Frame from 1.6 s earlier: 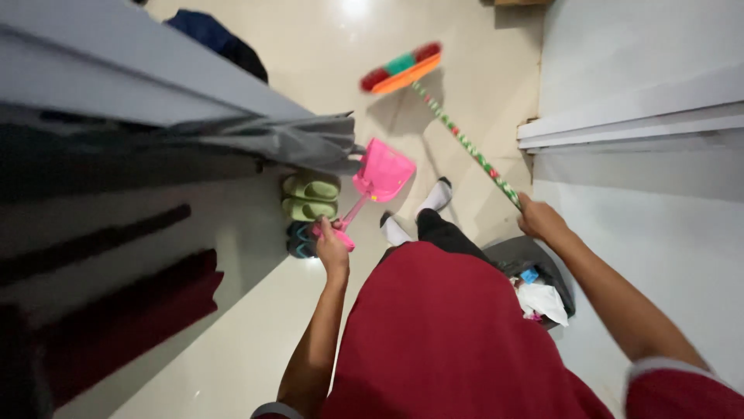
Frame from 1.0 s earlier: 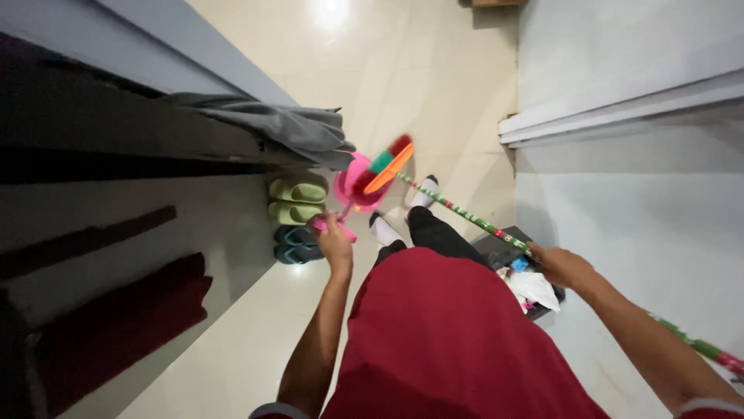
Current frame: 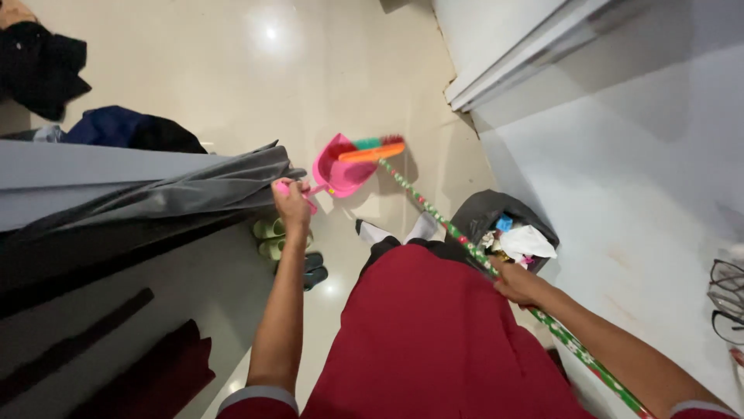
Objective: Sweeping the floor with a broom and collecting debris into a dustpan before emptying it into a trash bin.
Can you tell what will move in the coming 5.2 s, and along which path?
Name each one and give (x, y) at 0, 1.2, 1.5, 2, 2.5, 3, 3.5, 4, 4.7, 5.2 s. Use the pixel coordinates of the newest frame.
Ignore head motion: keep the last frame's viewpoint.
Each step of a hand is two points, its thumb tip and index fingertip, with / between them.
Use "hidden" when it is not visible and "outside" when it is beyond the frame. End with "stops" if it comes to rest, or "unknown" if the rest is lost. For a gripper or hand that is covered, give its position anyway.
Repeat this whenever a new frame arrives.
broom with orange head and green floral handle: (373, 151) (441, 172) (465, 130) (428, 127) (459, 140) (463, 132) (479, 172) (449, 174) (421, 161) (477, 158)
pink long-handled dustpan: (342, 170) (409, 156) (412, 154) (395, 157) (393, 153) (401, 152) (405, 152) (414, 164) (384, 166) (388, 154)
left hand: (294, 182)/(292, 180) (374, 149)/(372, 144) (374, 137)/(369, 137) (340, 135)/(335, 137) (342, 137)/(337, 139) (356, 126)/(351, 126) (360, 140)/(357, 138) (383, 145)/(379, 144) (327, 145)/(325, 147) (313, 142)/(313, 138)
right hand: (498, 281)/(488, 259) (457, 314)/(456, 305) (462, 291)/(463, 281) (450, 275)/(455, 264) (457, 273)/(458, 264) (459, 285)/(463, 272) (461, 304)/(463, 301) (442, 289)/(444, 278) (433, 273)/(433, 264) (465, 282)/(463, 277)

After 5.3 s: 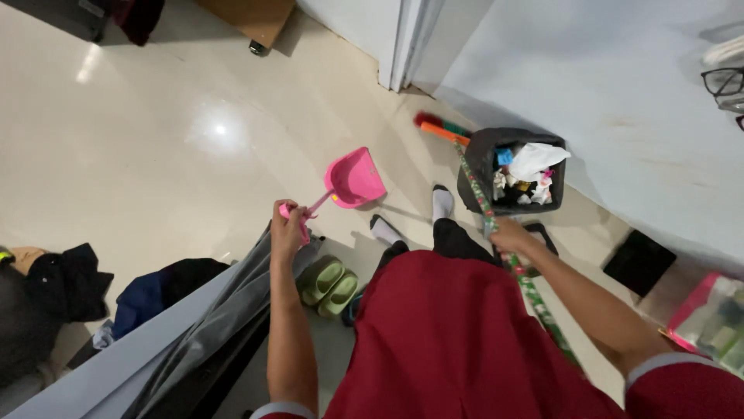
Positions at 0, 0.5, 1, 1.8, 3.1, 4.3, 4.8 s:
broom with orange head and green floral handle: (444, 130) (384, 139) (369, 172) (359, 179) (343, 179) (369, 181) (444, 222)
pink long-handled dustpan: (355, 179) (353, 169) (352, 170) (345, 194) (314, 212) (330, 209) (369, 190)
left hand: (297, 208)/(294, 204) (298, 179)/(297, 175) (298, 178)/(297, 172) (277, 223)/(273, 221) (245, 256)/(253, 258) (308, 235)/(320, 233) (345, 256)/(348, 262)
right hand: (490, 237)/(487, 236) (465, 273)/(464, 251) (438, 283)/(431, 266) (464, 287)/(454, 261) (442, 254)/(429, 234) (529, 299)/(512, 270) (548, 346)/(536, 319)

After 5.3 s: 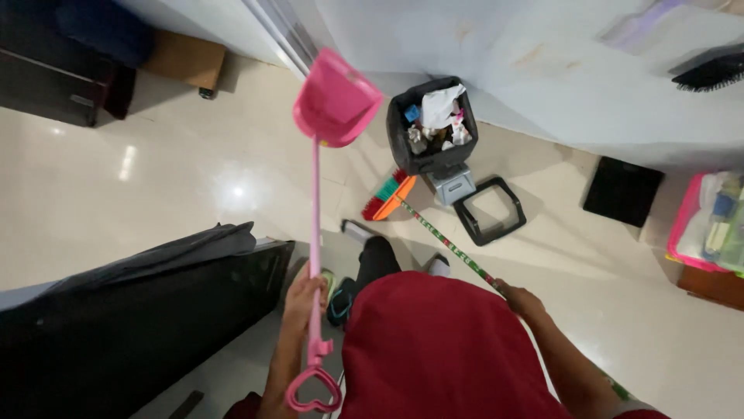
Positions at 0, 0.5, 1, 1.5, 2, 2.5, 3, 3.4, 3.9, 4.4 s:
broom with orange head and green floral handle: (393, 197) (403, 202) (402, 203) (392, 203) (346, 195) (280, 176) (197, 154) (139, 105) (73, 35) outside
pink long-handled dustpan: (336, 102) (444, 111) (432, 95) (382, 89) (285, 174) (257, 200) (214, 188) (176, 149) (136, 66) outside
left hand: (319, 279)/(314, 258) (374, 286)/(368, 256) (371, 295)/(364, 268) (353, 304)/(339, 282) (295, 268)/(296, 265) (248, 225)/(253, 221) (171, 186)/(174, 184) (131, 125)/(128, 120) (114, 40)/(109, 26) outside
right hand: (502, 292)/(495, 280) (502, 300)/(499, 280) (503, 297)/(499, 281) (518, 293)/(499, 270) (484, 239)/(470, 227) (390, 167)/(388, 164) (248, 96)/(253, 97) (154, 66)/(157, 63) outside outside

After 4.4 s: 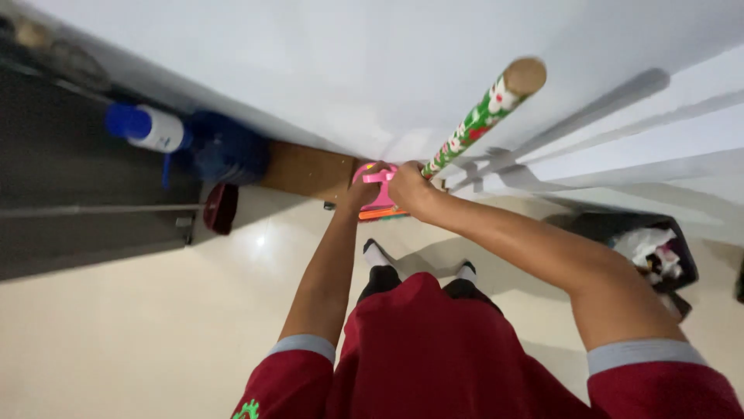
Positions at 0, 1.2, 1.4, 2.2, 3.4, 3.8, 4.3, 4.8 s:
broom with orange head and green floral handle: (387, 213) (385, 148) (351, 203) stops
pink long-handled dustpan: (374, 189) (394, 175) (401, 180) (364, 184) stops
trash bin with black liner: (642, 250) (642, 250) (642, 250) (642, 250) (642, 250) (622, 248) (539, 241) (530, 232)
left hand: (383, 174)/(389, 170) (375, 189)/(373, 164) (389, 191)/(379, 159) (538, 240)/(536, 212) (594, 248)/(582, 229) (581, 242)/(573, 233) (504, 253)/(499, 248) (496, 249)/(494, 246)
right hand: (408, 196)/(409, 188) (384, 192)/(382, 183) (419, 214)/(418, 205) (631, 352)/(633, 346) (645, 278)/(651, 276) (645, 270)/(645, 270) (571, 241)/(570, 235) (605, 260)/(605, 252)

